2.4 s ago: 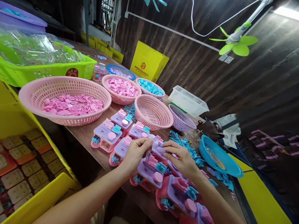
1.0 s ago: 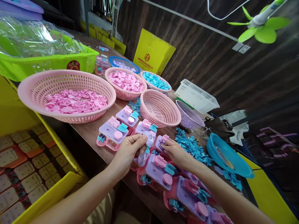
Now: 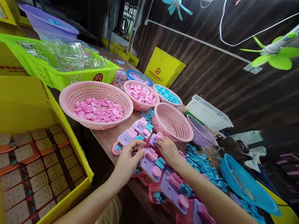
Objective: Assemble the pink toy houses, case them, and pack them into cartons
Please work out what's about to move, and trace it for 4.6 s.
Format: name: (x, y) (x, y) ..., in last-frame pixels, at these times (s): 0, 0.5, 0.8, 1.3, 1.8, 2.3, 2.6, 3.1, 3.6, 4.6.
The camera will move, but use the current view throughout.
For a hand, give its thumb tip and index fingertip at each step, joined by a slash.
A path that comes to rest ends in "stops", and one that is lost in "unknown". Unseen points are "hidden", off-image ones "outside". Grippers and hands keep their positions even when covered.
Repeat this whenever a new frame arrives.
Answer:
purple toy plate: hidden hidden hidden (139, 159) (139, 133) (137, 123) (137, 124) (138, 126) stops
purple toy plate: hidden hidden hidden hidden hidden hidden hidden (126, 143) (130, 149) (138, 160)
left hand: (147, 148)/(146, 145) (137, 143)/(138, 143) (140, 145)/(141, 145) (136, 147)/(138, 143) (134, 136)/(127, 119) (121, 138)/(120, 132) (124, 140)/(123, 134) (132, 141)/(128, 137) (136, 141)/(131, 137) (142, 150)/(145, 143)
right hand: (157, 144)/(156, 147) (160, 144)/(157, 149) (159, 146)/(156, 148) (142, 149)/(140, 156) (139, 129)/(139, 131) (139, 127)/(137, 131) (139, 128)/(136, 132) unknown

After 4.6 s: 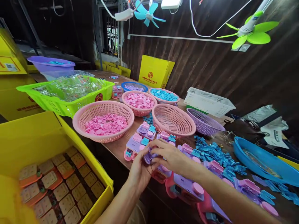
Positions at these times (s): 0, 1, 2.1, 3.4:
purple toy plate: (149, 156) (134, 145) stops
purple toy plate: hidden hidden (135, 164) (155, 161)
purple toy plate: (147, 159) (124, 156) (129, 166) (146, 179)
left hand: (149, 150)/(150, 144) (133, 150)/(131, 145) (137, 160)/(137, 154) (149, 166)/(150, 166)
right hand: (153, 156)/(150, 158) (141, 147)/(142, 148) (139, 165)/(134, 168) (156, 176)/(152, 170)

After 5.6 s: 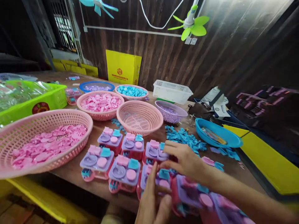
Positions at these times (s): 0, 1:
right hand: (159, 158)/(165, 161) (190, 198)/(184, 201)

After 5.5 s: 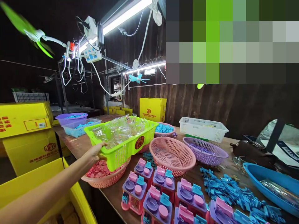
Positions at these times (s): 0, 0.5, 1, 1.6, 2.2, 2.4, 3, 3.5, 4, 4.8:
clear plastic cover: hidden hidden (134, 123) (135, 125) (154, 173) (150, 165) (142, 165) stops
clear plastic cover: hidden hidden (124, 125) (113, 129) (163, 217) (151, 207) (131, 189) (146, 185) (161, 170) (163, 174)
left hand: (108, 145)/(107, 146) (116, 135)/(119, 121) (127, 123)/(124, 123) (107, 124)/(122, 126) outside/(169, 212) outside/(163, 196) (132, 198)/(137, 178) (149, 201)/(148, 176) (158, 174)/(160, 159) (162, 194)/(166, 195)

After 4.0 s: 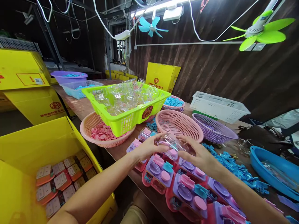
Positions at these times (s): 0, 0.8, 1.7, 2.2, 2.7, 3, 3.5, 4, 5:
clear plastic cover: hidden hidden hidden (130, 97) (163, 122) (205, 151) (193, 162) stops
clear plastic cover: hidden hidden hidden (117, 99) (132, 132) (191, 213) (180, 194) (166, 169) (138, 148)
left hand: (169, 149)/(170, 133) (171, 169)/(173, 168) (114, 109)/(120, 102) (122, 100)/(120, 100) (143, 115)/(145, 111) (207, 178)/(181, 177) (179, 159)/(173, 162) (159, 150)/(161, 161) (125, 156)/(123, 149)
right hand: (180, 149)/(175, 137) (167, 144)/(169, 133) (133, 102)/(130, 102) (131, 101)/(132, 102) (171, 114)/(177, 118) (210, 145)/(216, 127) (195, 168)/(189, 145) (194, 172)/(187, 150) (139, 155)/(138, 139)

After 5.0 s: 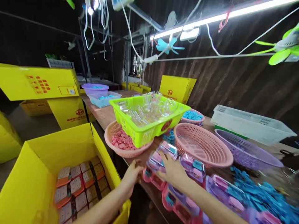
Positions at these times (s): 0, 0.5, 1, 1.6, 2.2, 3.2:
clear plastic cover: hidden hidden (151, 112) (192, 141) (186, 191) (199, 202)
clear plastic cover: hidden hidden (139, 114) (158, 137) (169, 171) (163, 191)
left hand: (146, 168)/(143, 161) (135, 112)/(138, 109) (146, 108)/(143, 111) (182, 139)/(182, 141) (166, 171)/(164, 164) (180, 205)/(183, 206)
right hand: (159, 169)/(158, 152) (156, 114)/(153, 112) (147, 117)/(143, 117) (185, 151)/(193, 119) (183, 195)/(179, 164) outside/(191, 174)

